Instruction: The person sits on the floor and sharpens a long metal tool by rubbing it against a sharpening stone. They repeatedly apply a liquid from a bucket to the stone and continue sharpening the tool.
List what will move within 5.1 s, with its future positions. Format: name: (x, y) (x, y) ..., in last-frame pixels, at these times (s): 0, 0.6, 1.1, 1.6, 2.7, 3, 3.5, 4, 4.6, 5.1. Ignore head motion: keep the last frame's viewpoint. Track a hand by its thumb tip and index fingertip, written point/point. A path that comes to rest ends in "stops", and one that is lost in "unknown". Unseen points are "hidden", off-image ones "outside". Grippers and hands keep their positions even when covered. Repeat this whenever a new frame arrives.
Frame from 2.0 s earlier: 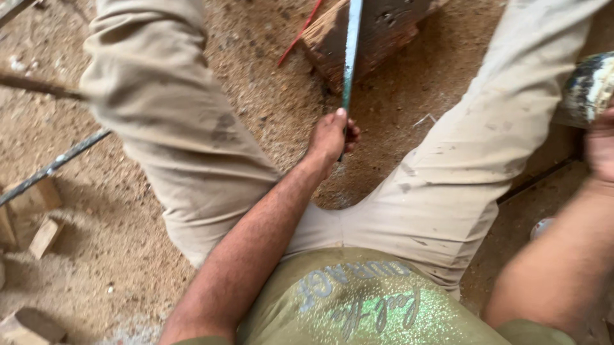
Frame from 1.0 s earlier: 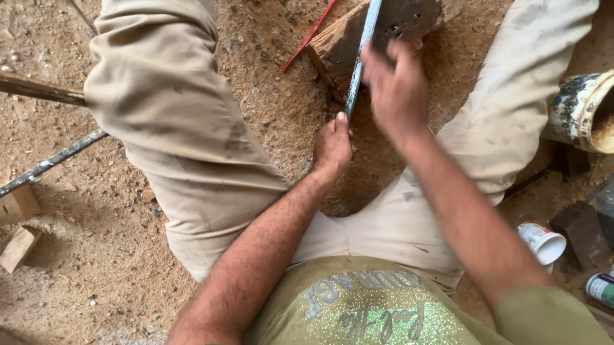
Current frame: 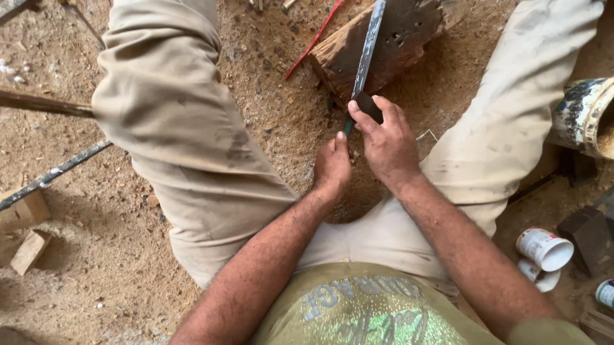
long green metal chisel: (362, 75) (366, 76) (365, 79) (363, 79) (361, 98) (362, 94) (362, 93) (360, 99) (357, 98) (358, 94)
dark rectangular sharpening stone: (368, 108) (376, 101) (369, 116) (374, 102) (375, 96) (392, 36) (424, 107) (414, 105) (378, 102) (377, 91)
left hand: (340, 135)/(351, 154) (340, 134)/(351, 154) (345, 132)/(355, 153) (343, 132)/(355, 151) (343, 148)/(353, 168) (344, 144)/(354, 166) (352, 130)/(350, 126) (350, 117)/(353, 118) (348, 109)/(355, 123) (346, 107)/(353, 122)
right hand: (360, 108)/(359, 92) (365, 100)/(359, 84) (363, 105)/(354, 90) (367, 103)/(359, 93) (368, 103)/(358, 87) (375, 56)/(372, 36) (443, 97)/(431, 72) (437, 92)/(424, 76) (360, 114)/(364, 94) (367, 91)/(367, 79)

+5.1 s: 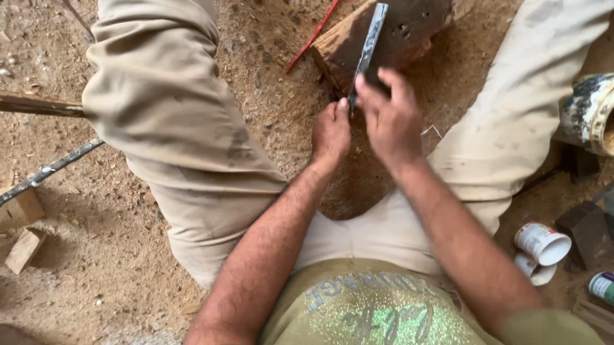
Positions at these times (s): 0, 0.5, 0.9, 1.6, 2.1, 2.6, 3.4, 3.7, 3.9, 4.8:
dark rectangular sharpening stone: (376, 83) (372, 86) (390, 36) (379, 74) (379, 82) (378, 86) (386, 36) (385, 24) (388, 25) (385, 9)
right hand: (365, 83)/(366, 71) (369, 81)/(366, 70) (376, 50)/(375, 39) (368, 79)/(364, 72) (363, 85)/(361, 76) (367, 86)/(363, 78) (367, 54)/(369, 43) (367, 47)/(368, 34) (370, 43)/(372, 32) (372, 22)/(377, 10)

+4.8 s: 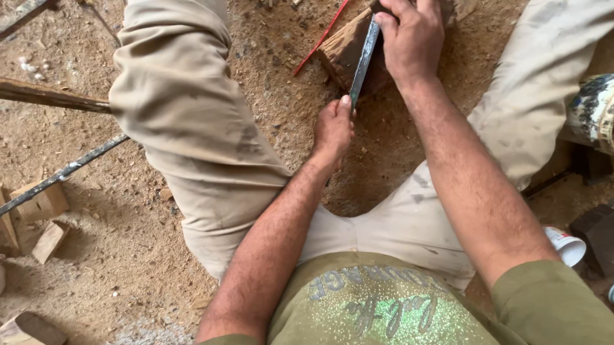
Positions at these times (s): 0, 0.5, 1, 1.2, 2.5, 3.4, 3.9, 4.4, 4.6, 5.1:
long green metal chisel: (357, 86) (357, 88) (357, 86) (353, 84) (356, 83) (352, 84) (354, 81) (369, 121) (391, 118) (399, 18)
dark rectangular sharpening stone: (389, 8) (387, 13) (386, 12) (376, 74) (396, 10) (378, 88) (421, 61) (420, 125) (446, 123) (450, 125)
left hand: (344, 99)/(354, 112) (345, 99)/(354, 112) (344, 99)/(354, 112) (341, 100)/(351, 110) (343, 96)/(353, 110) (342, 97)/(353, 107) (345, 92)/(353, 105) (375, 148)/(368, 150) (405, 156)/(392, 147) (415, 4)/(395, 9)
right hand: (376, 20)/(381, 8) (376, 22)/(382, 7) (376, 23)/(380, 10) (362, 85)/(362, 73) (369, 33)/(375, 19) (358, 88)/(359, 73) (416, 50)/(424, 27) (446, 112)/(429, 105) (476, 112)/(457, 102) (476, 111)/(463, 99)

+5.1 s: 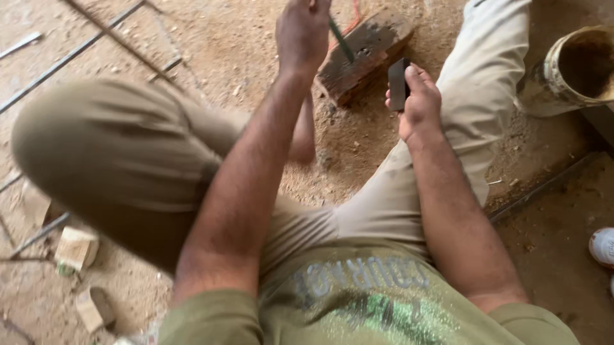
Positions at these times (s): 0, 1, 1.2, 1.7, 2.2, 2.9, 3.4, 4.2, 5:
long green metal chisel: (321, 8) (321, 67) (334, 65) (325, 75) (329, 72) (332, 71) stops
dark rectangular sharpening stone: (398, 84) (382, 72) (386, 72) (382, 60) (365, 41) (360, 25) (338, 51) (363, 27) (377, 15)
left hand: outside/(321, 6) (308, 102)/(301, 89) (321, 108)/(321, 98) (307, 104)/(301, 103) (316, 98)/(310, 103) (317, 93)/(315, 98) (317, 98)/(313, 100) stops
right hand: (409, 66)/(402, 64) (391, 56)/(386, 57) (391, 58)/(386, 59) (370, 60)/(375, 49) (359, 46)/(362, 30) (343, 29)/(355, 33) (331, 60)/(333, 49) (350, 37)/(357, 36) (360, 25)/(363, 11)

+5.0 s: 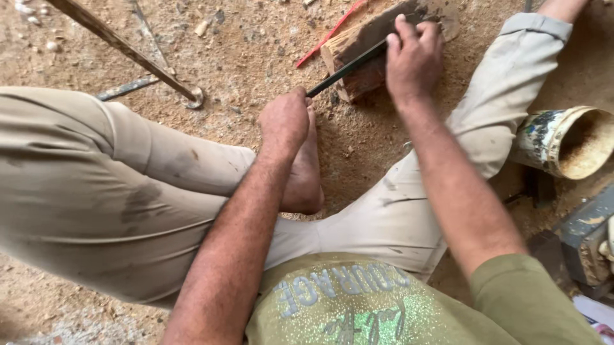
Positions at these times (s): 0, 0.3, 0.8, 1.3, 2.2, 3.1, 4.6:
dark rectangular sharpening stone: (411, 34) (376, 49) (404, 40) (409, 31) (403, 34) (399, 31) (333, 81)
right hand: (387, 35)/(396, 19) (369, 47)/(380, 54) (374, 42)/(382, 35) (387, 37)/(395, 24) (380, 34)/(389, 22) (377, 37)/(385, 32) (331, 73)/(334, 63)

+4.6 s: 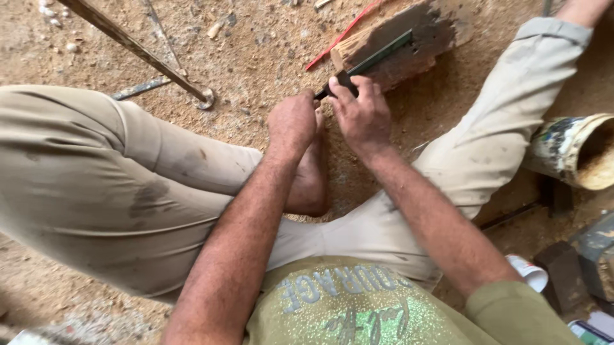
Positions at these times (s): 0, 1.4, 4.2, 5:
dark rectangular sharpening stone: (346, 85) (363, 77) hidden hidden
right hand: (344, 77)/(348, 67) (359, 77)/(365, 62) (270, 112)/(275, 85) outside

